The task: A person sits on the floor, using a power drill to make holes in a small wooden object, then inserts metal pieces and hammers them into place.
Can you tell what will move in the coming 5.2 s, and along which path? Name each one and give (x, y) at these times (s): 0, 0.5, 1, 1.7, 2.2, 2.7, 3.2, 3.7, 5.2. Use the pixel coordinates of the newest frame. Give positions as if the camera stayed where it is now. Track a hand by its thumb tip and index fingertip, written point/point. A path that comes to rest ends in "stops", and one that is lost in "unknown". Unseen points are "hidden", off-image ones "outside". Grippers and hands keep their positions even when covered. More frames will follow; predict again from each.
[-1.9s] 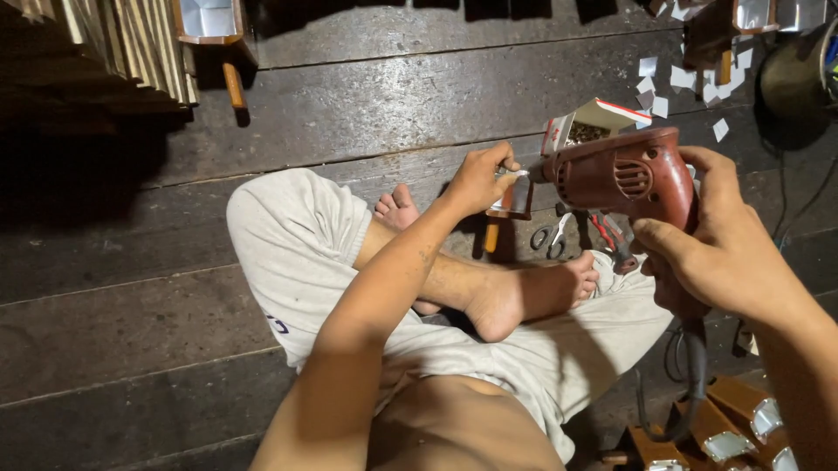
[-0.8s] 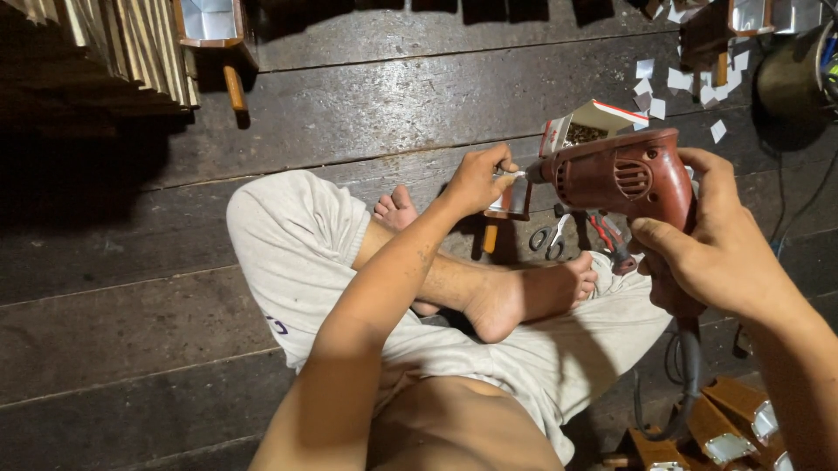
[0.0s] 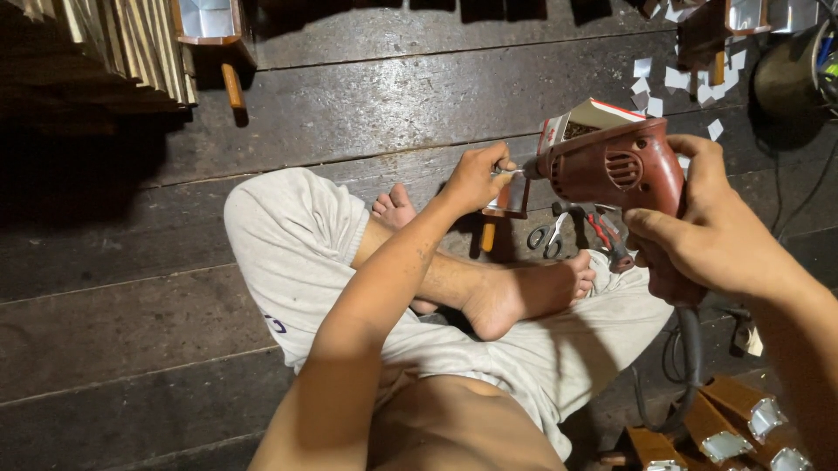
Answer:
red power drill: (625, 174) (624, 169) (634, 172) (636, 182) (635, 181) (634, 184) (630, 183) (630, 182) (653, 207)
right hand: (637, 215)/(670, 146) (638, 213)/(671, 144) (652, 222)/(689, 147) (649, 228)/(685, 163) (648, 227)/(685, 163) (646, 230)/(682, 166) (642, 229)/(681, 163) (642, 227)/(680, 160) (666, 257)/(715, 196)

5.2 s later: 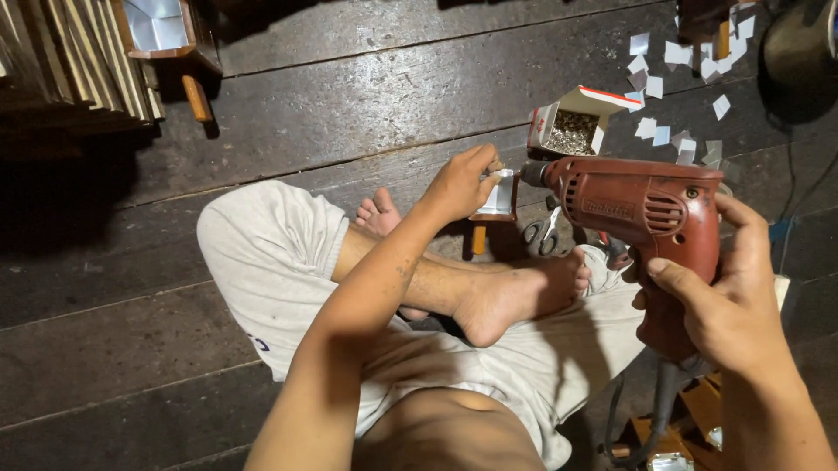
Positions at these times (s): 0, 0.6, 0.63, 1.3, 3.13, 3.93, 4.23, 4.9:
red power drill: (644, 213) (613, 207) (613, 207) (599, 187) hidden (684, 460) stops
left hand: (497, 179)/(491, 170) (497, 177)/(487, 177) (497, 177)/(487, 177) (494, 178)/(485, 178) (495, 181)/(480, 182) stops
right hand: (658, 268)/(712, 200) (638, 261)/(683, 195) (638, 261)/(684, 194) (639, 234)/(670, 162) unknown

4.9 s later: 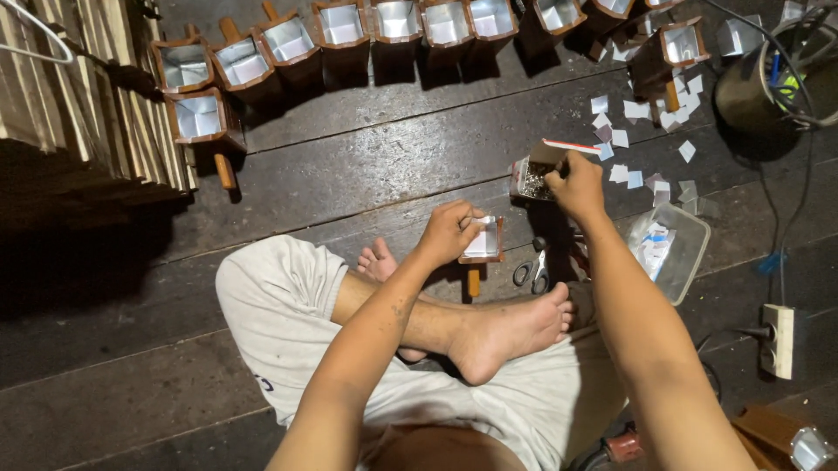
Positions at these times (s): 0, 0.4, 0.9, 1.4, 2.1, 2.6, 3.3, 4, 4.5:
red and black claw hammer: (577, 245) (577, 245) (577, 245) (577, 245) (577, 245) (577, 245) (560, 237) (504, 249) (502, 248)
right hand: (554, 178)/(559, 173) (506, 211)/(502, 202) (492, 215)/(490, 213) (493, 212)/(493, 211) (491, 213)/(490, 210) (520, 217)/(531, 215) (548, 255)/(565, 220) (516, 267)/(520, 243) (516, 268)/(518, 239)

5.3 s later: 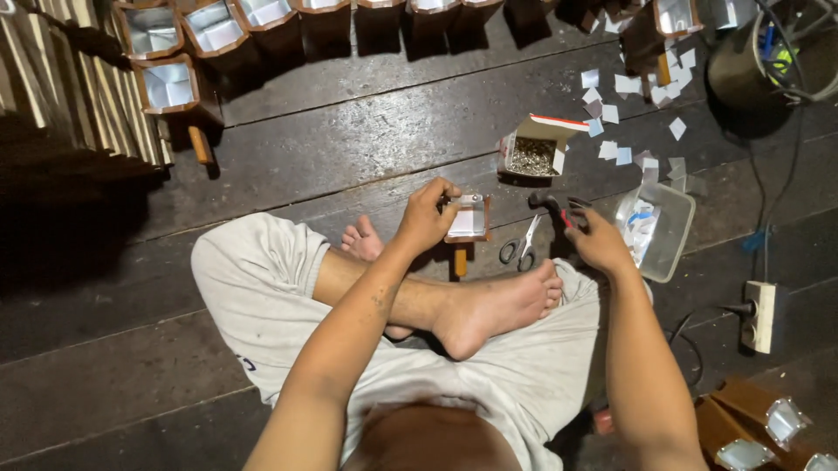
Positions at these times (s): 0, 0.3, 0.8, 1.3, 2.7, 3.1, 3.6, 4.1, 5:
red power drill: (604, 420) (604, 420) (657, 363) (750, 391) (543, 204) (539, 203) (537, 203) (540, 194) (533, 200)
right hand: (567, 228)/(577, 213) (646, 360)/(676, 375) (642, 397)/(637, 386) (739, 435)/(730, 407) (574, 264)/(609, 197) (568, 261)/(601, 195) (565, 261)/(596, 196) (563, 244)/(594, 181) (548, 244)/(567, 170)

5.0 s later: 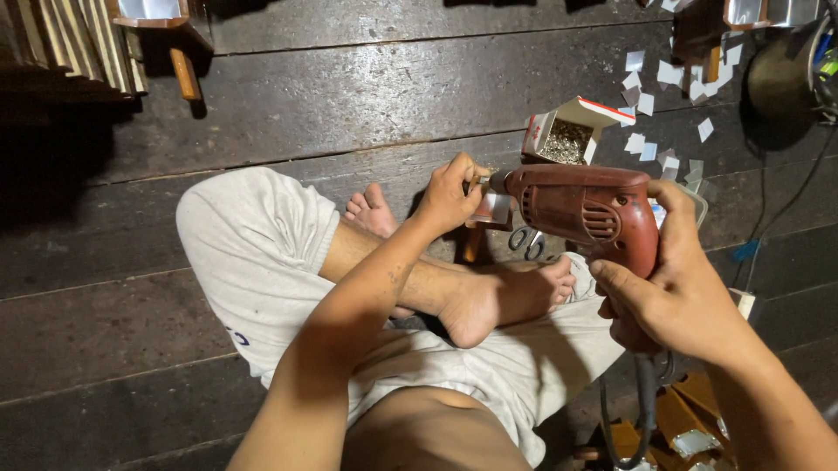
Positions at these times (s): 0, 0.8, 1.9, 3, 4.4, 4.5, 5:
red power drill: (594, 216) (804, 353) (706, 416) stops
red and black claw hammer: (592, 226) (592, 226) (592, 226) (592, 226) (592, 226) (592, 226) (579, 212)
left hand: (475, 186)/(467, 186) (479, 188)/(473, 183) (484, 190)/(489, 159) (480, 191)/(479, 175) (479, 185)/(465, 180) stops
right hand: (603, 267)/(636, 188) (783, 400)/outside (648, 333)/(671, 327) (568, 136)/(574, 135) (479, 181)/(486, 173) (479, 182)/(497, 167) (561, 229)/(582, 221)

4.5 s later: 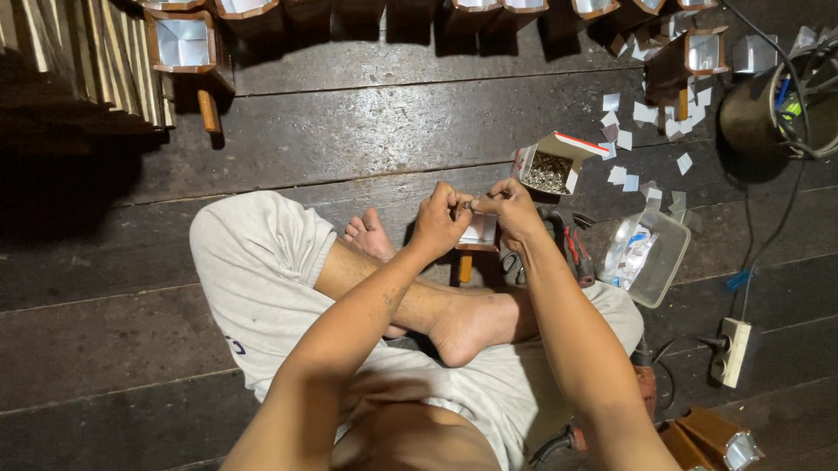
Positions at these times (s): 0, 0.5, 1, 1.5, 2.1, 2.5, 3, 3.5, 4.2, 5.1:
red and black claw hammer: (571, 241) (564, 237) (571, 248) (511, 248) (499, 243) (511, 240) (538, 250) (581, 227) (566, 222) (566, 222)
left hand: (468, 210)/(455, 204) (469, 213)/(454, 207) (468, 212)/(453, 207) (468, 212)/(454, 209) (466, 213)/(453, 211) (467, 209)/(452, 207) (468, 212)/(456, 206) (486, 208)/(501, 189) (477, 206)/(487, 196) (484, 205)/(481, 192)
right hand: (468, 206)/(484, 193) (550, 255)/(571, 247) (538, 259)/(587, 224) (488, 273)/(517, 246) (479, 265)/(498, 241) (490, 267)/(511, 241) (511, 258)/(552, 232) (591, 209)/(595, 210) (588, 249)/(584, 246) (563, 258)/(572, 242)

